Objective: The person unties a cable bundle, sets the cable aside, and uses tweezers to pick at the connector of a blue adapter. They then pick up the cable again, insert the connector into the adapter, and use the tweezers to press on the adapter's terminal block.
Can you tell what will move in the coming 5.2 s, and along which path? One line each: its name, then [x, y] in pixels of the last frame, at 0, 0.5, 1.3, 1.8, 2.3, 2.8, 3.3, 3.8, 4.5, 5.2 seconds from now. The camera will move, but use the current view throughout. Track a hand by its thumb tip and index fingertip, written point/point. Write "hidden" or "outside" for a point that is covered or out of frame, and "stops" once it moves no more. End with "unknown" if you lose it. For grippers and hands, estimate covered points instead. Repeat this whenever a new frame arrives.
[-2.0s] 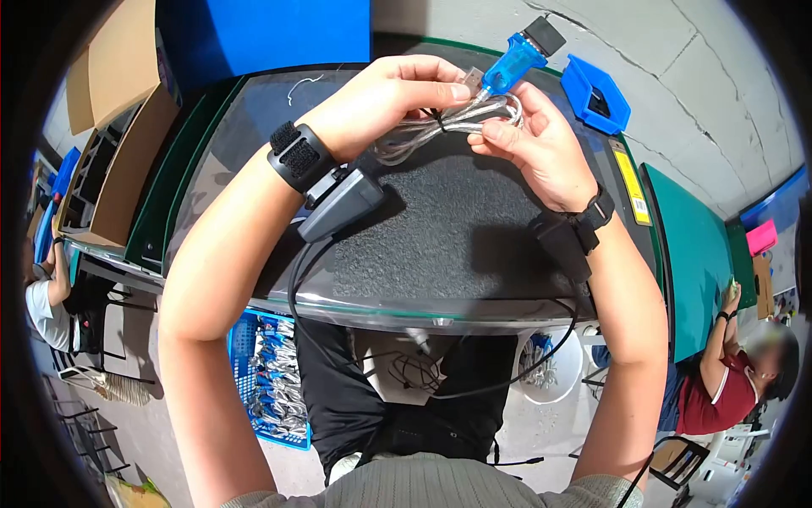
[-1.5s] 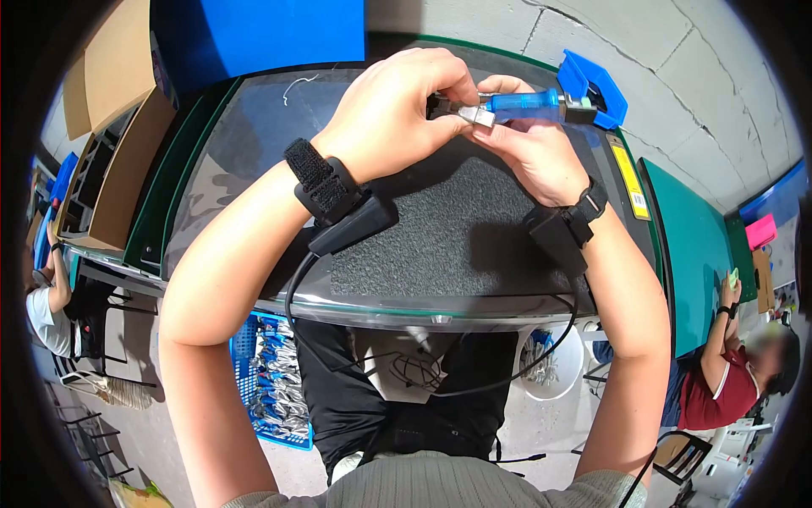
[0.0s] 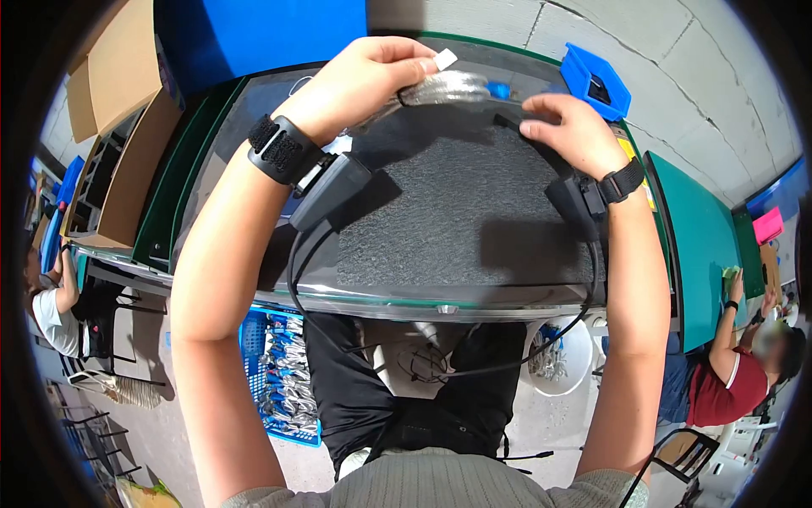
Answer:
blue adapter with coiled silver USB cable: [485, 89] [470, 147] stops
black tweezers: [523, 131] [541, 68] [528, 88] [519, 103] [512, 125] [516, 118] [513, 120] [529, 107] [624, 316] [622, 321]
left hand: [436, 67]/[436, 68] [449, 136]/[441, 134] [450, 140]/[438, 142] [449, 139]/[438, 141] [451, 138]/[440, 142] [451, 140]/[440, 142] [448, 140]/[440, 142] [447, 140]/[440, 142] [446, 138]/[434, 144] [447, 140]/[433, 145]
right hand: [527, 121]/[529, 102] [537, 84]/[533, 77] [511, 95]/[503, 84] [500, 118]/[496, 108] [491, 136]/[488, 127] [498, 130]/[498, 127] [496, 134]/[496, 127] [510, 124]/[500, 110] [604, 455]/[627, 413] [594, 471]/[639, 439]

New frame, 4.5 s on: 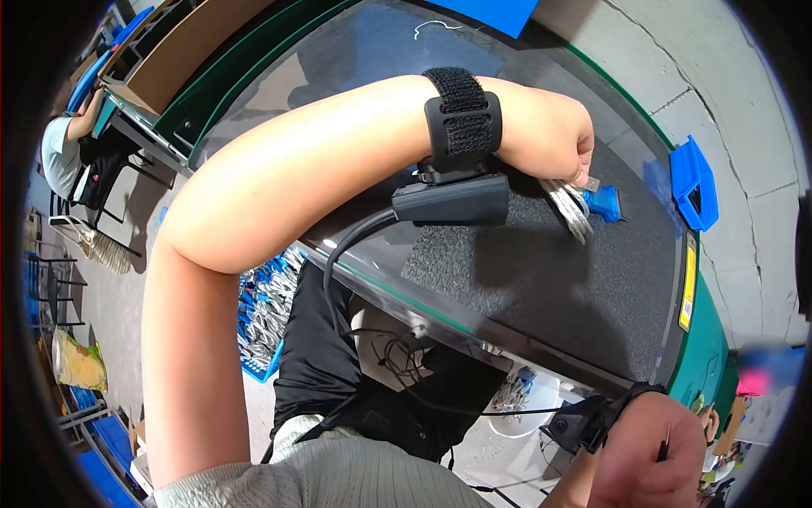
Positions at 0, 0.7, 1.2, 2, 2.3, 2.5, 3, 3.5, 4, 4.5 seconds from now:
black tweezers: [664, 447] [668, 455] [763, 307] [677, 184] [672, 185] [682, 183] [682, 200] [674, 195] [681, 195] [685, 197]
right hand: outside outside [776, 312]/[754, 297] [677, 177]/[670, 175] [671, 180]/[667, 175] [680, 181]/[676, 174] [689, 194]/[683, 197] [678, 188]/[673, 189] [684, 187]/[678, 188] [683, 192]/[679, 195]

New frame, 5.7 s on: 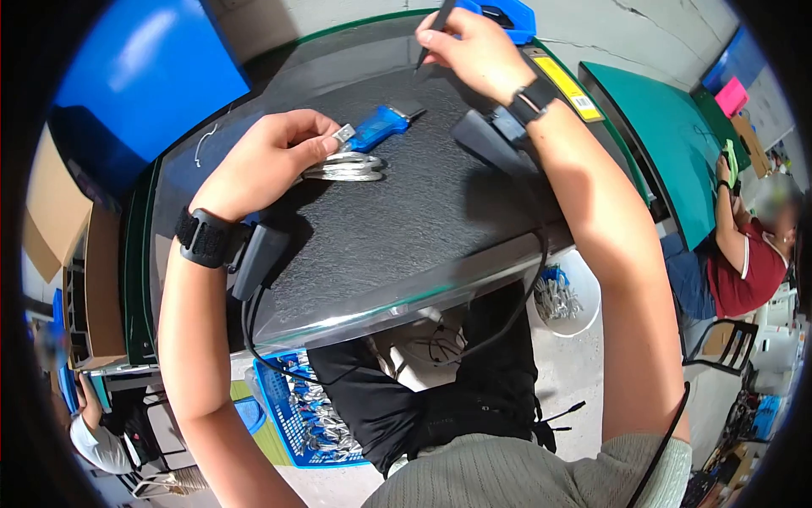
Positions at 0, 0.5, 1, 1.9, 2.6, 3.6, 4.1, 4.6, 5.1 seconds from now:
black tweezers: [434, 30] [379, 57] [372, 69] [372, 72] [372, 69] [367, 79] [370, 74] [371, 75] [373, 62]
right hand: [416, 35]/[417, 34] [364, 67]/[354, 69] [357, 100]/[344, 92] [357, 104]/[346, 98] [355, 102]/[352, 93] [354, 111]/[343, 101] [354, 103]/[346, 99] [355, 104]/[345, 96] [355, 88]/[352, 81]

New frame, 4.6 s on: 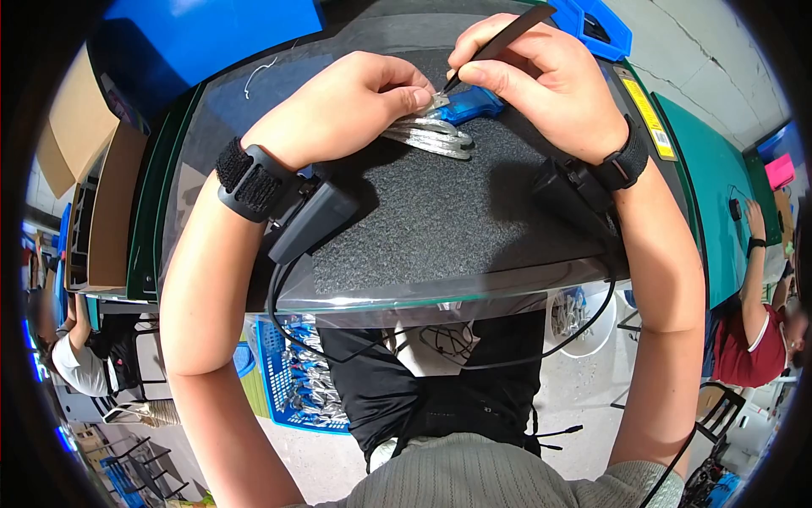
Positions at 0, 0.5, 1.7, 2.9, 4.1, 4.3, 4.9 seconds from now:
blue adapter with coiled silver USB cable: [458, 110] [458, 110] [459, 111] [460, 110] [465, 111] [461, 112] [415, 51]
black tweezers: [497, 46] [504, 33] [495, 50] [502, 30] [547, 26] [547, 23] [530, 18]
left hand: [428, 97]/[421, 104] [426, 91]/[421, 98] [424, 90]/[421, 97] [422, 88]/[420, 96] [457, 125]/[424, 114] [442, 121]/[418, 120] [390, 70]/[383, 40]
right hand: [472, 70]/[459, 58] [478, 53]/[472, 45] [473, 78]/[461, 66] [485, 38]/[476, 30] outside/[512, 14] [538, 2]/[517, 15] [494, 28]/[476, 32]

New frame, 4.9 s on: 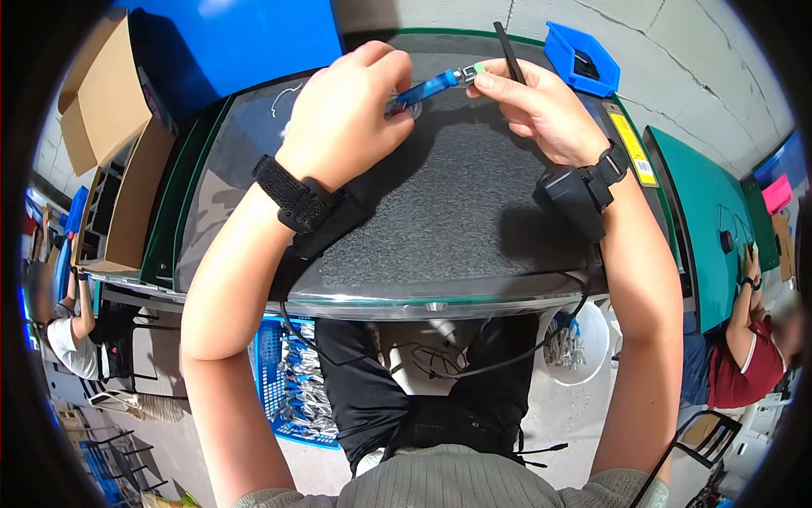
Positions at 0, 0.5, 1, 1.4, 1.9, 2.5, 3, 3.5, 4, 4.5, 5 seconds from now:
blue adapter with coiled silver USB cable: [419, 93] [417, 104] [419, 107] [421, 110] [421, 121] [441, 170] stops
black tweezers: [513, 65] [494, 76] [497, 79] [498, 81] [511, 65] [536, 33] [541, 79] [531, 97] [521, 103] stops
left hand: [398, 107]/[394, 83] [420, 128]/[415, 96] [425, 129]/[423, 88] [426, 130]/[424, 90] [422, 152]/[419, 113] [444, 190]/[466, 146] [443, 189]/[467, 154] stops
right hand: [481, 74]/[470, 77] [463, 116]/[457, 85] [464, 120]/[459, 79] [464, 127]/[456, 85] [477, 92]/[472, 64] [542, 9]/[516, 21] [520, 81]/[516, 76] [502, 120]/[501, 108] [494, 130]/[494, 119] [492, 132]/[492, 120] [492, 140]/[496, 128]

